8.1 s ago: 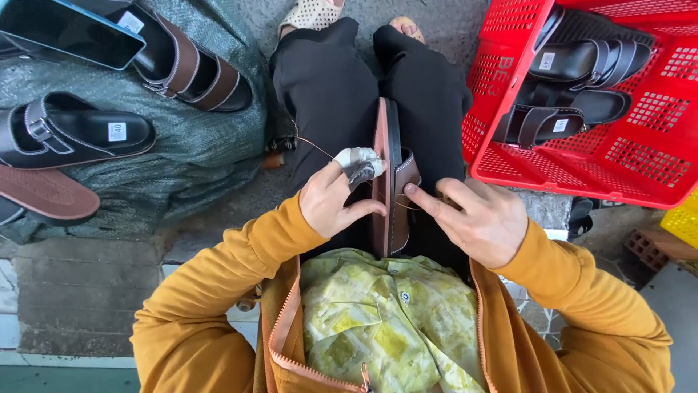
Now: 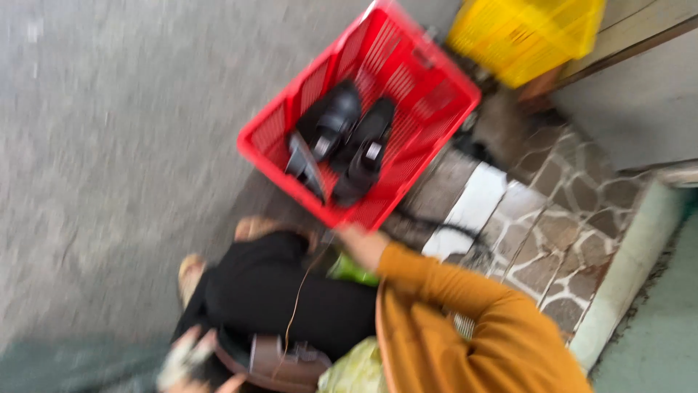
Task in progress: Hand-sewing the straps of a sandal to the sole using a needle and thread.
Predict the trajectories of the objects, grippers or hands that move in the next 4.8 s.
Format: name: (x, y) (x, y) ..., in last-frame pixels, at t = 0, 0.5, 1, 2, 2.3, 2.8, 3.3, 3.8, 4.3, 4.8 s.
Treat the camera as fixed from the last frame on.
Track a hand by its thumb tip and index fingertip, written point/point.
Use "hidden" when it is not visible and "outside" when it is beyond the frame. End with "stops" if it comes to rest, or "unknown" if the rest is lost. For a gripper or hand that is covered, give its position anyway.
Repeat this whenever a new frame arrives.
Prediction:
brown strap sandal being sewn: (275, 362) (270, 340) (264, 337) (248, 364) (250, 361) (263, 340) (260, 335) (240, 373) (253, 358) (255, 345)
wooden-handled sewing awl: hidden (363, 254) (343, 274) (271, 347) (276, 342) (304, 316) (283, 331) (276, 343) (273, 342) (287, 331)
brown sewing thread: (297, 300) (297, 285) (293, 280) outside outside outside outside outside outside outside
left hand: (265, 372)/(224, 325) (275, 356)/(218, 337) (274, 354)/(224, 330) (275, 373)/(221, 366) (272, 372)/(226, 357) (267, 382)/(253, 377) (288, 358)/(265, 344) outside/(215, 386) (272, 373)/(245, 367) (267, 376)/(261, 366)
right hand: (341, 235)/(341, 233) (372, 249)/(371, 243) (364, 256)/(369, 260) (284, 343)/(257, 360) (290, 335)/(258, 355) (310, 326)/(298, 316) (294, 337)/(280, 336) (286, 340)/(268, 352) (282, 342)/(266, 347) (294, 336)/(281, 334)

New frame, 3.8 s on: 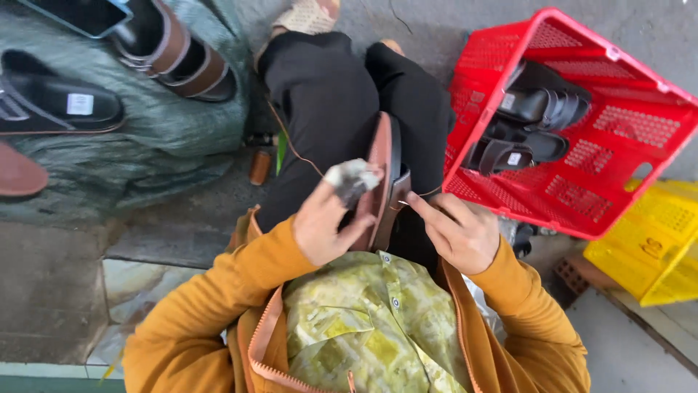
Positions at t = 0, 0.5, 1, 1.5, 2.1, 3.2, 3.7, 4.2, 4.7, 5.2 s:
brown strap sandal being sewn: (385, 183) (387, 182) (390, 174) (387, 170) (387, 188) (388, 173) (392, 176) (393, 181) (404, 178) (405, 180)
wooden-handled sewing awl: (425, 205) (412, 196) (422, 203) (442, 214) (429, 215) (418, 207) (432, 209) (425, 214) (428, 217) (417, 219)
brown sewing thread: (305, 160) (301, 157) (291, 184) (296, 174) (332, 177) (295, 184) (301, 184) (320, 182) stops
left hand: (372, 206)/(381, 172) (399, 217)/(375, 179) (383, 210)/(384, 196) (404, 216)/(391, 222) (300, 160)/(284, 154) (378, 226)/(381, 217) (405, 211)/(380, 194) (400, 235)/(381, 238) (413, 225)/(398, 214) (406, 221)/(392, 228)
right hand: (433, 215)/(411, 200) (415, 206)/(404, 191) (416, 211)/(417, 198) (455, 232)/(437, 219) (434, 223)/(414, 206) (409, 213)/(416, 198) (438, 216)/(430, 201) (436, 224)/(425, 212) (445, 224)/(437, 215) (437, 228)/(431, 214)

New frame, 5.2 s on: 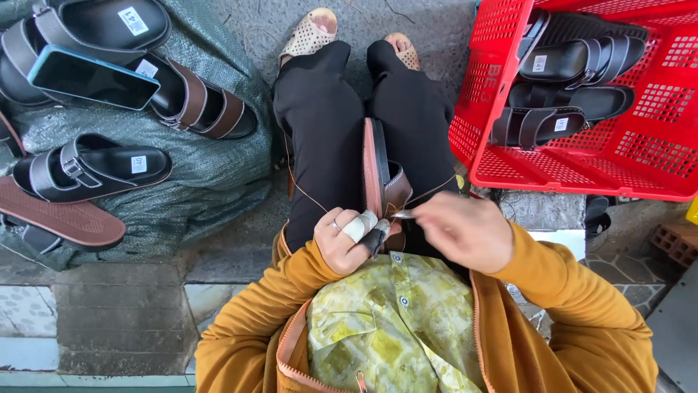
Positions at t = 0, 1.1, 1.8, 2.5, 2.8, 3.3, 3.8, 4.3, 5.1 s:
wooden-handled sewing awl: (417, 215) (421, 197) (413, 197) (414, 205) (452, 207) (454, 217) (456, 226) (416, 184) (398, 192)
brown sewing thread: (310, 198) (342, 166) (297, 171) (294, 202) (305, 196) (429, 186) (393, 207) (338, 177) (301, 161)
left hand: (391, 222)/(378, 231) (329, 131)/(318, 109) (383, 212)/(358, 194) (379, 214)/(371, 184) (396, 214)/(394, 215) (384, 228)/(369, 207) (355, 151)/(378, 178) (358, 177)/(345, 132) (380, 207)/(362, 168)
right hand: (439, 221)/(429, 208) (428, 207)/(399, 192) (411, 208)/(410, 194) (417, 213)/(403, 201) (458, 223)/(435, 216) (498, 183)/(478, 162) (426, 224)/(414, 217) (425, 193)/(392, 183) (406, 202)/(389, 189)

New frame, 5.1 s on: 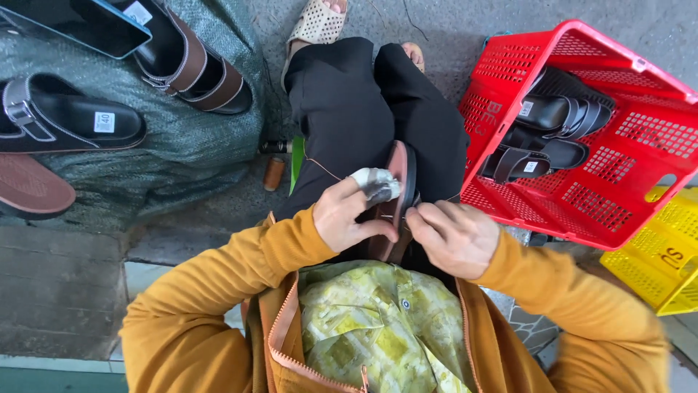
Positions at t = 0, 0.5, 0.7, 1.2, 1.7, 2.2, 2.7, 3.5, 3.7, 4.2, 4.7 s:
brown strap sandal being sewn: (397, 202) (396, 203) (398, 196) (399, 209) (406, 212) (418, 210) (408, 212) (405, 208) (409, 196) (407, 205) (402, 230)
wooden-handled sewing awl: (417, 219) (425, 222) (441, 224) (450, 233) (459, 236) (468, 239) (448, 214) (450, 219) (454, 228) (467, 255) hidden
brown sewing thread: (325, 169) (300, 202) (302, 204) (326, 205) (435, 218) (400, 174) (337, 165) (312, 202) (328, 192) (328, 184) (333, 185)
left hand: (404, 235)/(393, 193) (393, 230)/(390, 210) (403, 230)/(397, 216) (403, 252)/(399, 251) (391, 248)/(371, 240) (396, 58)/(410, 96) (404, 231)/(400, 188) (409, 223)/(395, 207) (418, 231)/(414, 218) (427, 248)/(425, 235) (437, 303)/(410, 259)
right hand: (423, 231)/(408, 214) (422, 234)/(425, 216) (443, 240)/(428, 219) (452, 236)/(434, 230) (473, 246)/(483, 197) (444, 225)/(432, 220) (447, 219)/(423, 203) (449, 231)/(428, 212) (504, 234)/(475, 210) (441, 257)/(440, 251) (504, 230)/(527, 234)

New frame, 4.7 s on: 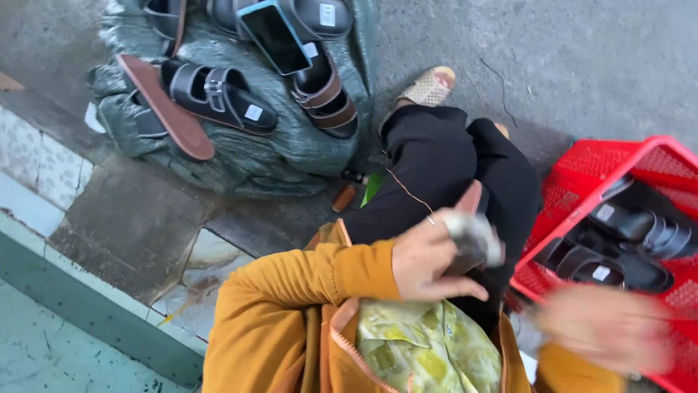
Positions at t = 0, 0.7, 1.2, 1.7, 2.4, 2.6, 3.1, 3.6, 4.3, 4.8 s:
brown strap sandal being sewn: (469, 224) (479, 226) (471, 226) (469, 220) (473, 229) (475, 227) (479, 227) (474, 233) (475, 237) (495, 236)
wooden-handled sewing awl: hidden hidden (506, 229) (492, 237) (523, 246) (552, 246) (514, 246) (514, 238) (512, 241) (500, 274)
brown sewing thread: (410, 193) (480, 188) (421, 168) (396, 197) (420, 188) (421, 189) (419, 190) (482, 239) (451, 211) (377, 214)
left hand: (484, 293)/(469, 251) (494, 111)/(505, 146) (463, 241)/(471, 197) (455, 234)/(466, 230) (468, 241)/(456, 246) (463, 252)/(453, 250) (479, 254)/(447, 247) (453, 234)/(437, 236) (461, 227)/(474, 176) (495, 291)/(502, 269)
right hand: (559, 288)/(583, 302) (511, 247)/(492, 240) (507, 238)/(485, 220) (484, 246)/(484, 223) (516, 258)/(503, 245) (579, 248)/(560, 240) (513, 249)/(502, 241) (503, 253)/(514, 209) (509, 250)/(486, 230) (494, 288)/(497, 283)

